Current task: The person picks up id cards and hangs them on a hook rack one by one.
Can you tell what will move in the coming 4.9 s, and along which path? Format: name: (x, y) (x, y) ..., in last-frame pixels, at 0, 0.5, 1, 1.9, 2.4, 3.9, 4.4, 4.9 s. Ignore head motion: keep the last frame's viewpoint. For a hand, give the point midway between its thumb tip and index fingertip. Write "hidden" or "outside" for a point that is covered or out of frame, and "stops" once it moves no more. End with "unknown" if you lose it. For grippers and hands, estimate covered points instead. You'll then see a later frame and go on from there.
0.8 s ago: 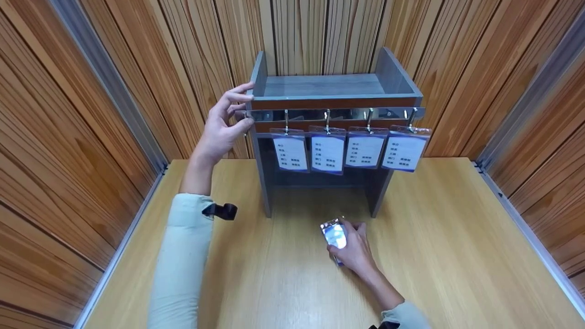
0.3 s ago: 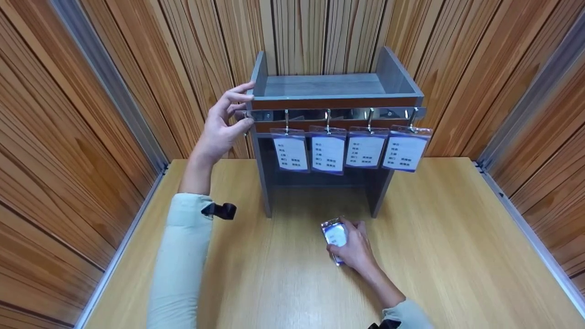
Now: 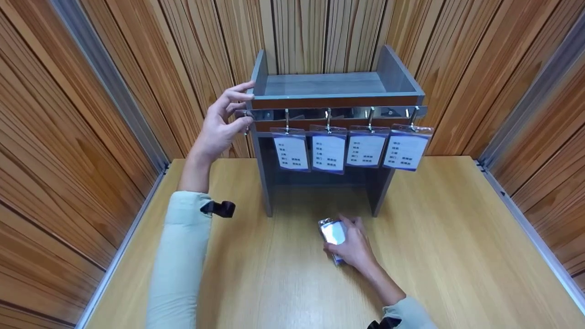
ID card in clear holder with blue trim: (335, 239) (331, 230) (324, 225) (301, 213) (286, 203) (248, 163) (249, 157) (250, 155)
right hand: (336, 231) (333, 225) (326, 220) (302, 208) (286, 199) (248, 157) (247, 153) (249, 150)

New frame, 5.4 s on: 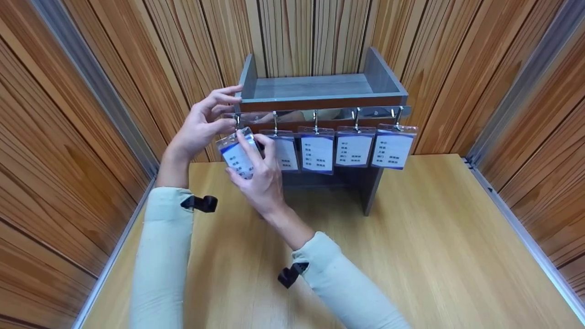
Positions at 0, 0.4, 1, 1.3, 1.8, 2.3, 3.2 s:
right hand: (236, 151) (235, 150) (238, 150) (244, 153) (249, 160) (254, 171) (274, 199)

